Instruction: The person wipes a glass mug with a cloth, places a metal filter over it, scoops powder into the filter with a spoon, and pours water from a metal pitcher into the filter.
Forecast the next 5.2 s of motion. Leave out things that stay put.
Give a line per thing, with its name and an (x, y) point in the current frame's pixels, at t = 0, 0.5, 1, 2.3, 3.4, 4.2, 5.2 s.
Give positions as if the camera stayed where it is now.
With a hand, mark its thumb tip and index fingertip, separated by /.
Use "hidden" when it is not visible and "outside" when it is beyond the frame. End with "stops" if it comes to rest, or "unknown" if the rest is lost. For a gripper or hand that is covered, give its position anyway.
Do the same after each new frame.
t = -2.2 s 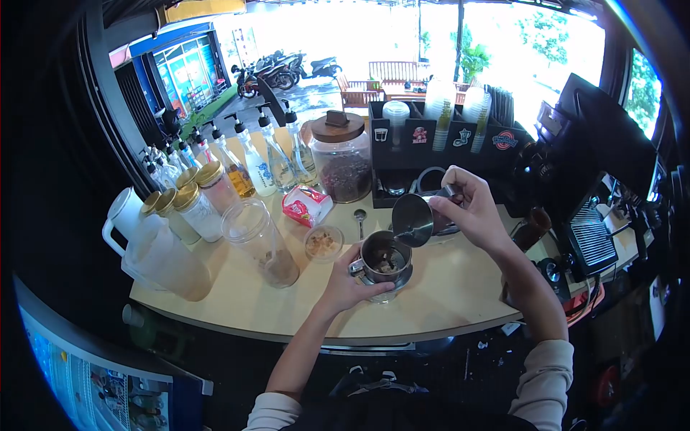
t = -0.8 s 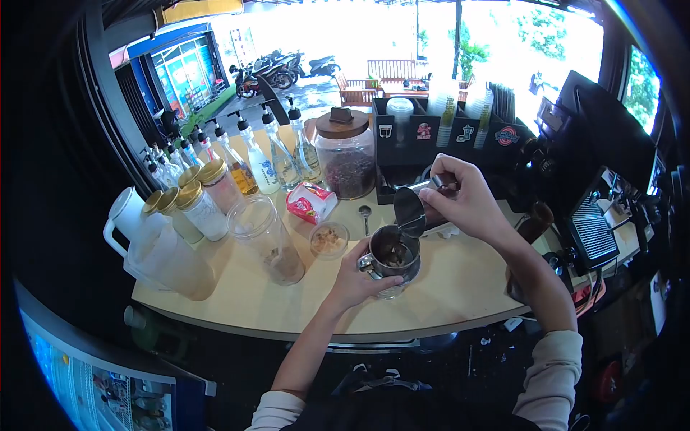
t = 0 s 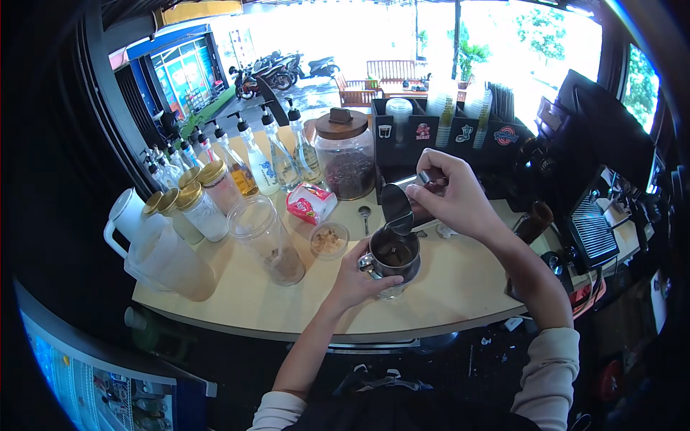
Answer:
steel pitcher with handle: (409, 205) (423, 207) (459, 242) hidden (451, 271) stops
metal spoon: (365, 218) (365, 218) (364, 218) (405, 214) (406, 255) (418, 246) (420, 247)
right hand: (411, 189)/(428, 183) (431, 188)/(447, 186) (475, 225)/(483, 230) (426, 254)/(420, 241) (423, 271)/(417, 260) (418, 247)/(415, 242) (424, 260)/(419, 248)

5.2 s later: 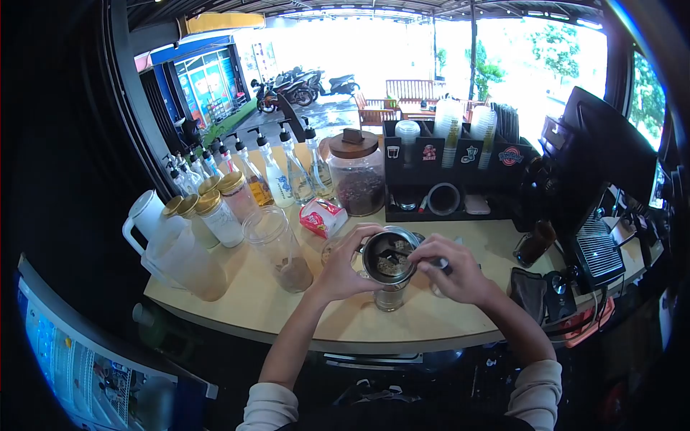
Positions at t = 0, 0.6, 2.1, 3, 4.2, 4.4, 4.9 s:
metal spoon: (413, 259) (413, 257) (414, 249) (417, 247) (407, 244) stops
right hand: (416, 270)/(411, 259) (422, 261)/(415, 260) (417, 250)/(411, 249) (418, 247)/(413, 248) (408, 249)/(407, 250) (405, 241)/(404, 244) (418, 233)/(416, 235)

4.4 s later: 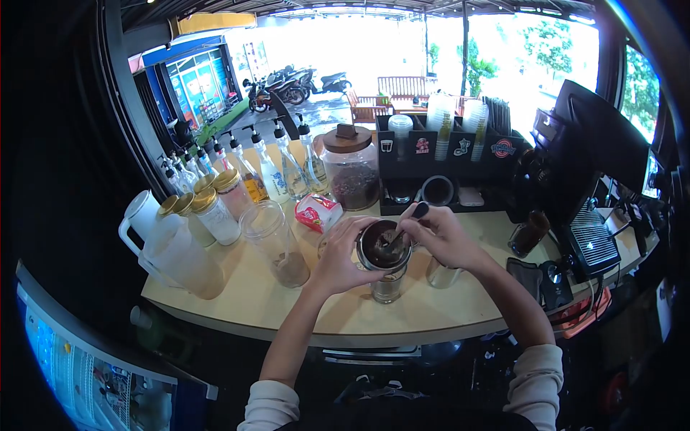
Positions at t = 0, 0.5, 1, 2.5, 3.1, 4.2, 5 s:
steel pitcher with handle: (443, 270) (443, 270) (443, 270) (429, 216) (401, 209) (401, 208) (414, 204)
metal spoon: (402, 227) (404, 231) (403, 233) (351, 222) stops
left hand: (385, 271)/(378, 221) (392, 276)/(377, 229) (395, 258)/(391, 233) (353, 221)/(355, 215) stops
right hand: (401, 230)/(400, 233) (413, 222)/(411, 224) (399, 238)/(400, 230) (442, 203)/(456, 199) (406, 195)/(419, 188) (404, 198)/(416, 191) (418, 195)/(430, 185)

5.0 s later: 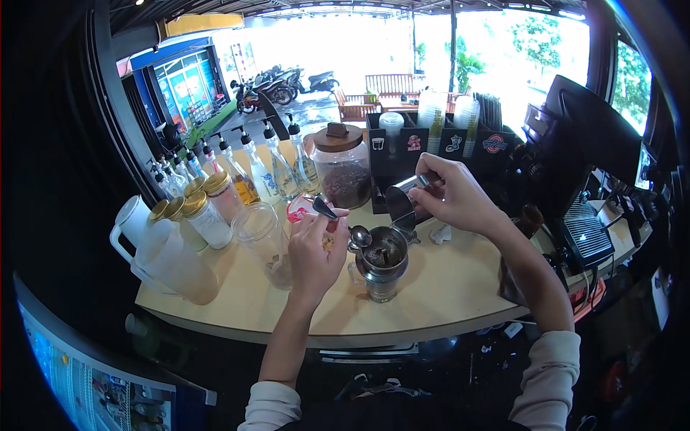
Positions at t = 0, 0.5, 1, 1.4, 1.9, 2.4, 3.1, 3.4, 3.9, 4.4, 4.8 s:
steel pitcher with handle: (411, 203) (401, 209) (414, 208) (430, 218) (445, 241) (447, 270) (313, 340) (252, 338) (230, 326) (218, 304) (229, 297)
metal spoon: (341, 221) (359, 225) (360, 230) (361, 242) (363, 267) (376, 272) stops
translucent plastic jug: (175, 264) (175, 264) (175, 264) (175, 264) (175, 264) (175, 264) (175, 264) (175, 263) (180, 261) (183, 268) (195, 268)
left hand: (344, 222)/(345, 213) (362, 227)/(361, 219) (362, 233)/(361, 225) (365, 244)/(366, 236) (359, 272)/(368, 261) (366, 280)/(368, 264) (188, 303)/(178, 287) (142, 267)/(149, 258) (135, 249)/(146, 240) (140, 247)/(151, 236) (154, 243)/(165, 233)
right hand: (414, 193)/(425, 182) (405, 195)/(416, 187) (419, 200)/(431, 189) (440, 200)/(453, 197) (466, 218)/(475, 221) (468, 244)/(476, 249) (341, 318)/(350, 322) (274, 321)/(284, 323) (252, 309)/(258, 313) (239, 288)/(247, 294) (251, 282)/(258, 287)

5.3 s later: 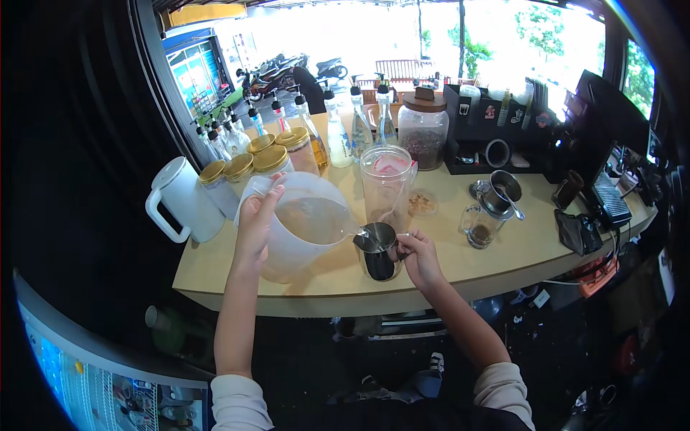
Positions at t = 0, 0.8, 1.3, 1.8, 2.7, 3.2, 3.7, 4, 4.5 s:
steel pitcher with handle: (377, 251) (387, 259) (387, 261) (389, 261) (358, 249) (327, 255) (340, 254) (396, 266) (516, 261)
translucent plastic jug: (303, 225) (304, 225) (305, 226) (305, 227) (282, 228) (255, 232) (275, 219) (271, 220) (280, 219)
left hand: (279, 187)/(284, 175) (286, 187)/(288, 176) (288, 188)/(290, 176) (291, 190)/(291, 177) (245, 198)/(253, 183) (202, 213)/(209, 202) (222, 198)/(231, 190) (242, 238)/(233, 223) (470, 239)/(461, 219)
right hand: (399, 235)/(409, 239) (408, 247)/(414, 251) (410, 248)/(417, 252) (411, 249)/(417, 254) (381, 233)/(391, 240) (350, 236)/(360, 240) (366, 235)/(375, 239) (424, 249)/(433, 253) (536, 249)/(540, 251)

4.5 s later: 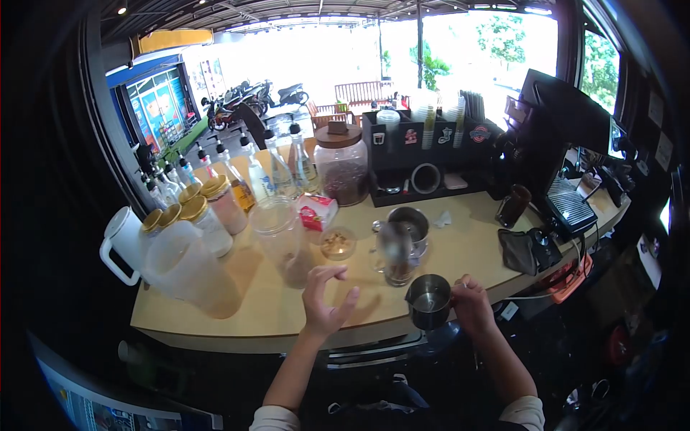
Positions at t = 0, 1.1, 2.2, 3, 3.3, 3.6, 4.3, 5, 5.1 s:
steel pitcher with handle: (429, 302) (446, 197) (435, 190) (457, 197) (464, 223) (471, 240) (481, 239) stops
metal spoon: hidden (381, 224) (389, 220) (385, 224) (375, 225) (378, 231) (376, 237) (406, 230) (433, 224)
round metal filter lid: (406, 220) (406, 220) (406, 220) (406, 220) (406, 220) (406, 220) (406, 220) (428, 236) (433, 235)
left hand: (355, 288)/(342, 270) (377, 227)/(380, 220) (388, 227)/(392, 217) (383, 225)/(387, 219) (373, 228)/(373, 221) (374, 238)/(371, 230) (372, 245)/(368, 238) (396, 248)/(390, 236) (424, 241)/(420, 230)
right hand: (455, 287)/(460, 289) (460, 177)/(470, 174) (442, 173)/(454, 170) (471, 179)/(482, 177) (481, 206)/(490, 207) (489, 228)/(496, 232) (429, 249)/(431, 230) (429, 257)/(437, 226) (440, 267)/(442, 241)

